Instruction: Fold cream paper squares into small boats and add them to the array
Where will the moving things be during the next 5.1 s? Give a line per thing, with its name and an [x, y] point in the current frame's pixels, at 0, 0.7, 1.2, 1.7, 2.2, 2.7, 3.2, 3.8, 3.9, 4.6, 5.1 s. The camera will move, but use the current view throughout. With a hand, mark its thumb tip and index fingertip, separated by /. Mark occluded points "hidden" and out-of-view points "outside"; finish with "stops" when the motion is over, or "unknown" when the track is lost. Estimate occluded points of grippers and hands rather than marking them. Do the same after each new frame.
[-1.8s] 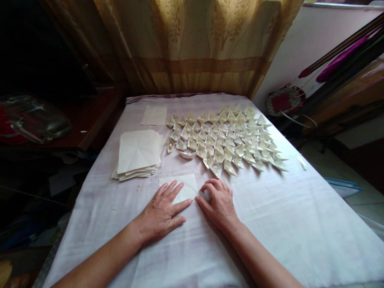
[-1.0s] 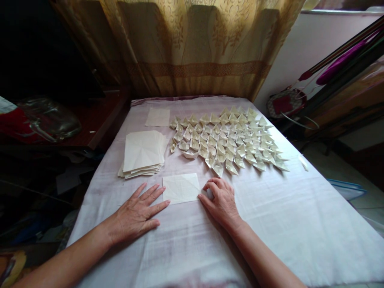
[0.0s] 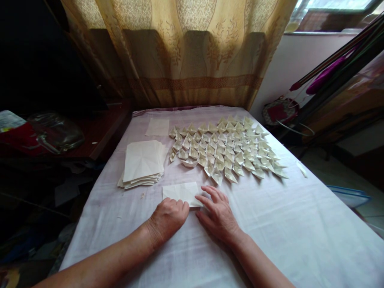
left hand: [181, 206]/[182, 213] [172, 205]/[178, 203] [169, 210]/[179, 208] [172, 201]/[170, 182] [178, 210]/[184, 198] [178, 210]/[184, 198] [179, 211]/[184, 198] [179, 211]/[184, 198] [179, 211]/[184, 198] [175, 223]/[183, 205] [166, 221]/[174, 207]
right hand: [202, 210]/[196, 197] [203, 207]/[195, 208] [198, 210]/[191, 209] [191, 190]/[192, 198] [188, 187]/[189, 193] [189, 187]/[188, 189] [189, 187]/[189, 187] [187, 190]/[189, 193] [185, 194]/[188, 196] [195, 196]/[196, 199] [195, 196]/[196, 199]

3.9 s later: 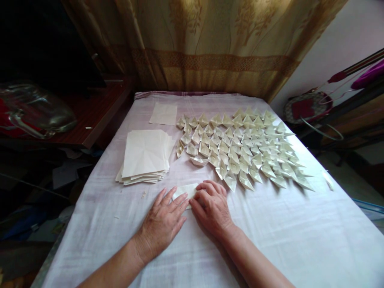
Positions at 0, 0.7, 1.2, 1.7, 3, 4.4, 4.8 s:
folded cream paper sheet: [187, 196] [187, 196] [186, 197] [187, 197] [187, 198] [191, 203] [194, 202]
left hand: [185, 216]/[191, 201] [178, 227]/[189, 209] [169, 225]/[178, 210] [170, 233]/[179, 210] [171, 221]/[176, 209] [187, 214]/[191, 211] [189, 210]/[191, 198]
right hand: [193, 197]/[196, 200] [203, 200]/[204, 204] [203, 200]/[205, 204] [203, 200]/[204, 204] [204, 203]/[203, 203] [203, 213]/[195, 207] [201, 207]/[199, 210]

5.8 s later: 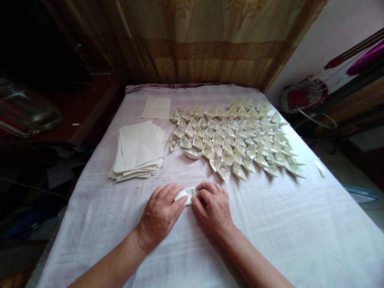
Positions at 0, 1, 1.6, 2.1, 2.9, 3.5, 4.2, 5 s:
left hand: [182, 204]/[188, 197] [186, 215]/[192, 202] [186, 215]/[192, 203] [183, 222]/[188, 206] [174, 221]/[182, 208] [177, 211]/[179, 207] [178, 194]/[186, 190] [178, 201]/[183, 200]
right hand: [195, 195]/[196, 203] [195, 195]/[196, 196] [194, 196]/[194, 196] [198, 197]/[195, 195] [191, 226]/[183, 200] [198, 199]/[195, 191] [198, 209]/[193, 212] [188, 206]/[185, 203]

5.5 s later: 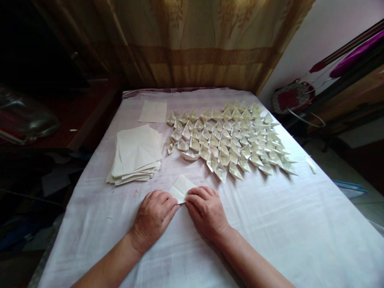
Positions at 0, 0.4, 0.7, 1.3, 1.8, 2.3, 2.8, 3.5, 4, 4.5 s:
folded cream paper sheet: [181, 190] [182, 188] [183, 188] [183, 188] [184, 188] [183, 188] [182, 189] [180, 190] [182, 189] [188, 194]
left hand: [178, 205]/[177, 207] [179, 197]/[174, 202] [178, 195]/[174, 200] [178, 194]/[174, 199] [178, 193]/[174, 198] [177, 193]/[174, 198] [175, 202]/[179, 196] [166, 212]/[172, 200] [180, 202]/[180, 197] [178, 201]/[181, 200]
right hand: [186, 200]/[184, 201] [192, 201]/[187, 199] [192, 205]/[184, 201] [191, 206]/[181, 197] [191, 207]/[182, 198] [191, 207]/[182, 199] [190, 208]/[183, 200] [190, 208]/[183, 200] [191, 207]/[183, 201] [196, 200]/[189, 193]

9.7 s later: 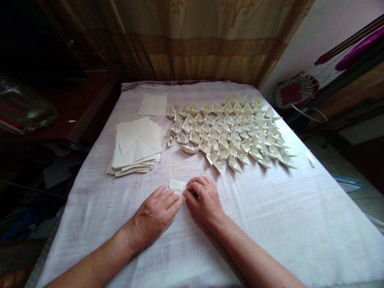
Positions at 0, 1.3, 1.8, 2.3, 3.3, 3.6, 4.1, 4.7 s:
folded cream paper sheet: [179, 189] [181, 190] [181, 189] [187, 186] [185, 187] stops
left hand: [175, 209]/[185, 202] [172, 208]/[179, 209] [179, 203]/[181, 206] [179, 193]/[183, 196] [181, 199]/[185, 190] [185, 194]/[185, 189] stops
right hand: [186, 190]/[187, 194] [194, 189]/[194, 192] [193, 192]/[191, 189] [193, 201]/[189, 200] [201, 189]/[193, 184] [200, 190]/[193, 186] [199, 188]/[192, 187] [196, 189]/[192, 187]

